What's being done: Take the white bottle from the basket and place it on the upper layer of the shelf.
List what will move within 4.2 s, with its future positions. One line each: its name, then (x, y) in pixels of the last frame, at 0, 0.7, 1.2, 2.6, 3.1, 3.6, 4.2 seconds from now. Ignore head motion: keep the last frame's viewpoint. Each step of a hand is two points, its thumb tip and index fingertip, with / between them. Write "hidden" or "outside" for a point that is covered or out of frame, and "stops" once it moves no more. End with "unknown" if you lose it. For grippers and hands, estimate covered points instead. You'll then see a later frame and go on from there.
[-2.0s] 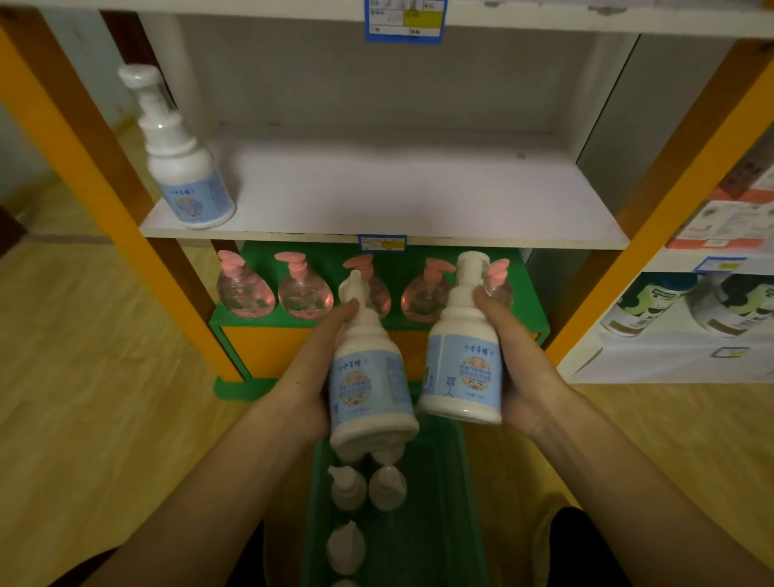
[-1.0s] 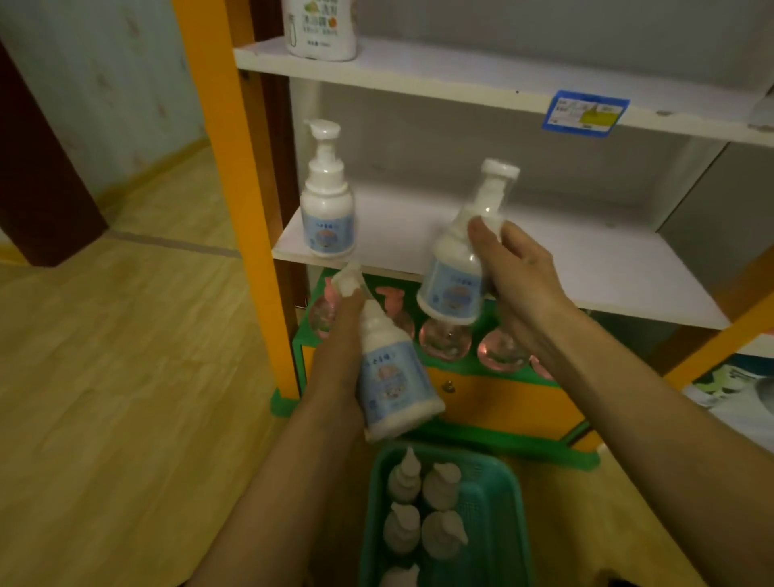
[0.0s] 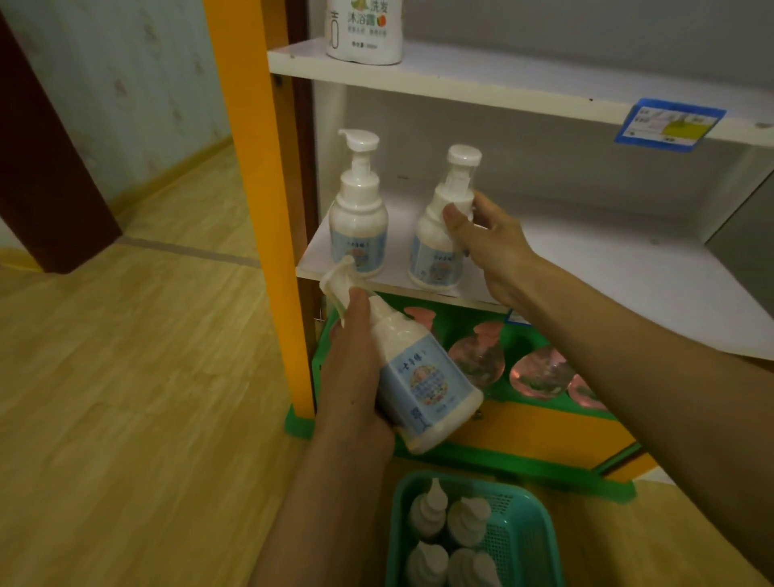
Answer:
white pump bottle with blue label: (411, 367) (553, 431) (581, 449) (541, 243) (536, 242) (542, 241) (542, 241)
left hand: (368, 290)/(377, 300) (569, 340)/(551, 359) (604, 372)/(578, 378) (500, 349)/(499, 353) (506, 350)/(506, 356) (497, 400)/(499, 403) (486, 543)/(488, 541)
right hand: (448, 206)/(452, 188) (591, 396)/(548, 390) (608, 420)/(559, 408) (542, 241)/(551, 217) (536, 242)/(544, 216) (623, 377)/(622, 368) (578, 499)/(579, 491)

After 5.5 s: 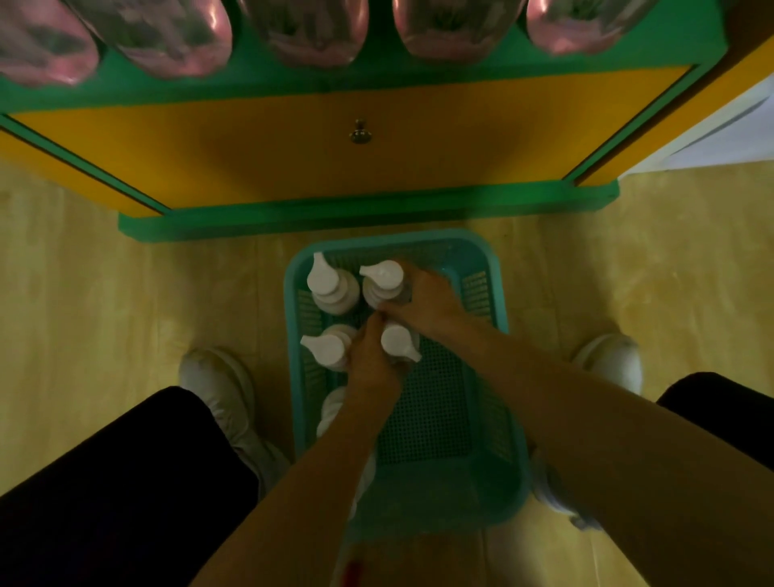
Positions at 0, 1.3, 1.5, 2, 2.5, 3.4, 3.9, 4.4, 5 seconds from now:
white pump bottle with blue label: (386, 284) (597, 162) hidden hidden hidden hidden hidden hidden hidden
white pump bottle with blue label: (398, 341) (415, 369) hidden hidden hidden outside outside outside (336, 30)
left hand: (411, 353)/(392, 320) (545, 460)/(414, 236) unknown
right hand: (372, 299)/(384, 263) (712, 78)/(654, 51) unknown

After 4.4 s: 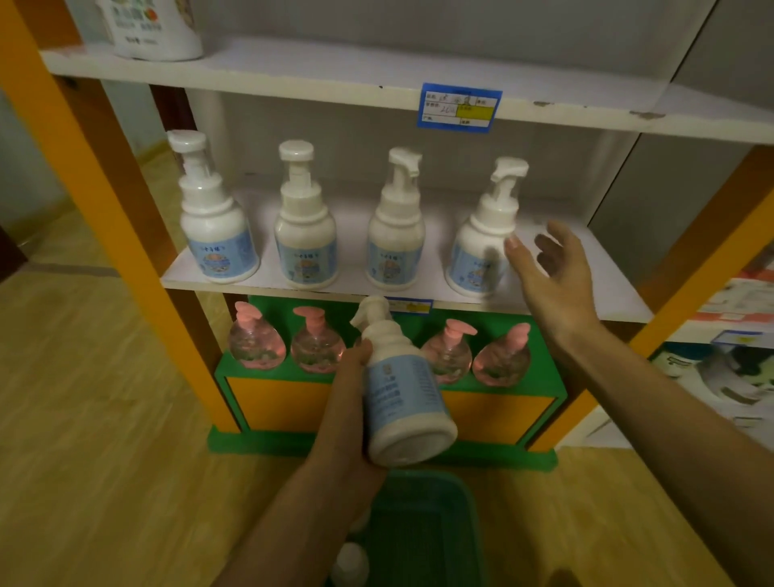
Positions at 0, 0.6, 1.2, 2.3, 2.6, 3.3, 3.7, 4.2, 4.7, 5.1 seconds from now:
white pump bottle with blue label: (400, 390) (412, 408) (432, 407) (540, 344) (620, 278) (576, 250) stops
left hand: (376, 342)/(410, 352) (405, 362)/(435, 376) (434, 357)/(460, 366) (430, 382)/(437, 390) (436, 395)/(442, 401) (441, 397)/(453, 407) (447, 411)/(457, 418) (357, 524)/(354, 528) outside outside
right hand: (513, 238)/(546, 221) (536, 371)/(527, 361) (501, 380)/(491, 377) (506, 395)/(563, 349) (578, 319)/(640, 284) (544, 279)/(584, 246) (542, 302)/(607, 266) (428, 511)/(437, 468) outside outside

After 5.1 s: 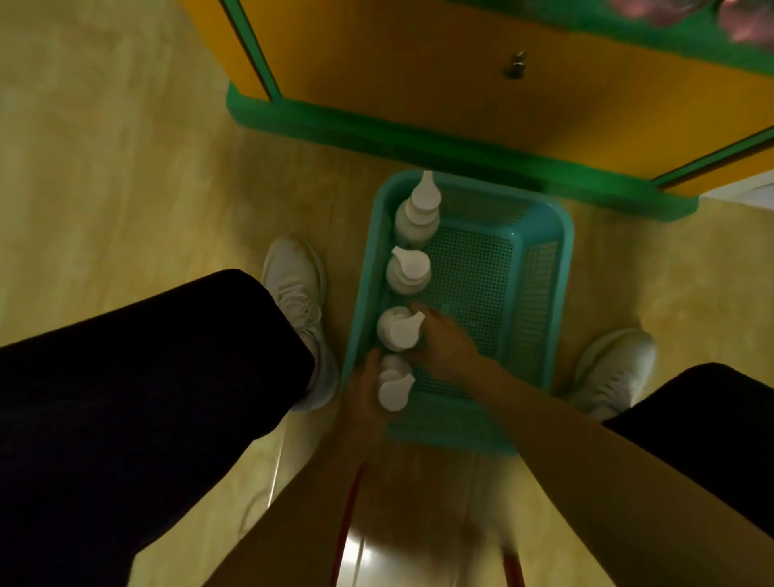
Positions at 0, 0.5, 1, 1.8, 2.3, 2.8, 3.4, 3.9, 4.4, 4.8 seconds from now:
white pump bottle with fruit print: (400, 328) (421, 334) (721, 235) hidden hidden hidden hidden hidden hidden hidden
white pump bottle with fruit print: (394, 384) (392, 386) (492, 316) hidden hidden hidden hidden hidden hidden hidden
left hand: (394, 390)/(384, 356) (413, 406)/(396, 365) (515, 361)/(502, 284) unknown
right hand: (396, 352)/(406, 303) (406, 363)/(424, 316) (671, 234)/(704, 157) unknown

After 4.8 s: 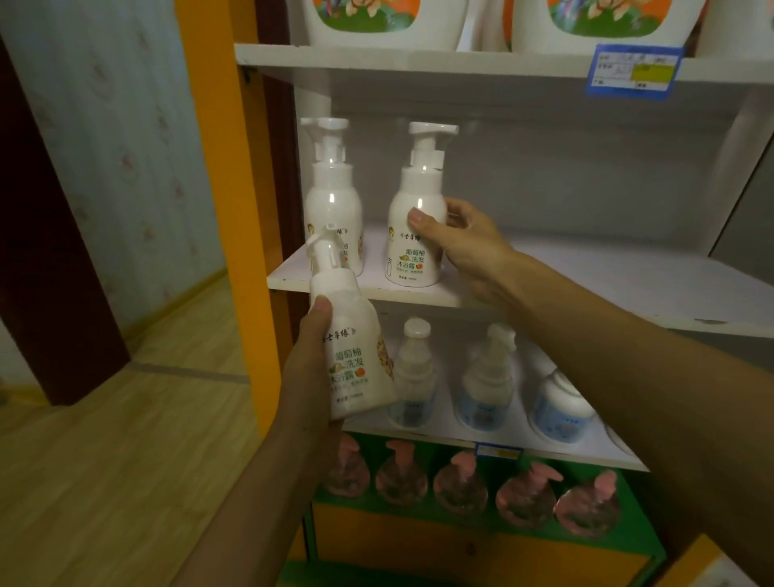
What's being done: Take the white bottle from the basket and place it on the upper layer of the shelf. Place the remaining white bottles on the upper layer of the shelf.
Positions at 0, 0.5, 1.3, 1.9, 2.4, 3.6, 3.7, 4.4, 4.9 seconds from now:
white pump bottle with fruit print: (350, 335) (450, 353) (506, 217) (508, 219) (496, 239) stops
left hand: (330, 301)/(361, 304) (443, 306)/(471, 322) (455, 358)/(454, 352) (466, 366)/(471, 365) (464, 384)/(475, 385) outside outside outside outside
right hand: (406, 216)/(425, 204) (469, 335)/(447, 347) (500, 237)/(527, 206) (497, 249)/(528, 214) (548, 258)/(570, 233) outside outside outside outside

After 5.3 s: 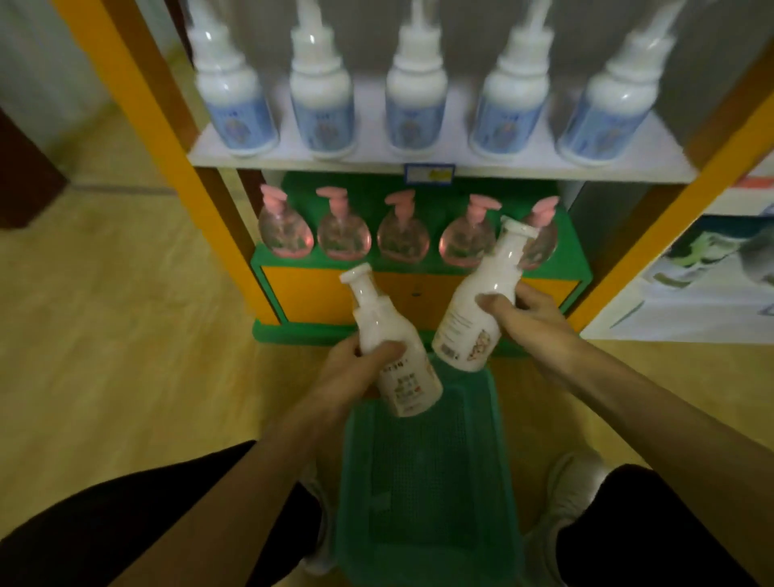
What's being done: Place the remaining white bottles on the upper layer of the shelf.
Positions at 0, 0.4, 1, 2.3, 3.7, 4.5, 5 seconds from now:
white pump bottle with fruit print: (480, 305) (568, 178) (601, 188) (633, 193) (617, 192) outside outside
white pump bottle with fruit print: (395, 351) (419, 231) (435, 206) (461, 209) (473, 208) (503, 22) outside
left hand: (400, 347)/(394, 334) (403, 211)/(432, 221) (440, 197)/(449, 188) (490, 238)/(467, 205) (498, 241)/(478, 202) (556, 35)/(490, 12) outside
right hand: (478, 296)/(477, 286) (562, 171)/(520, 184) (595, 175)/(524, 191) (616, 185)/(564, 200) (604, 179)/(554, 184) outside outside

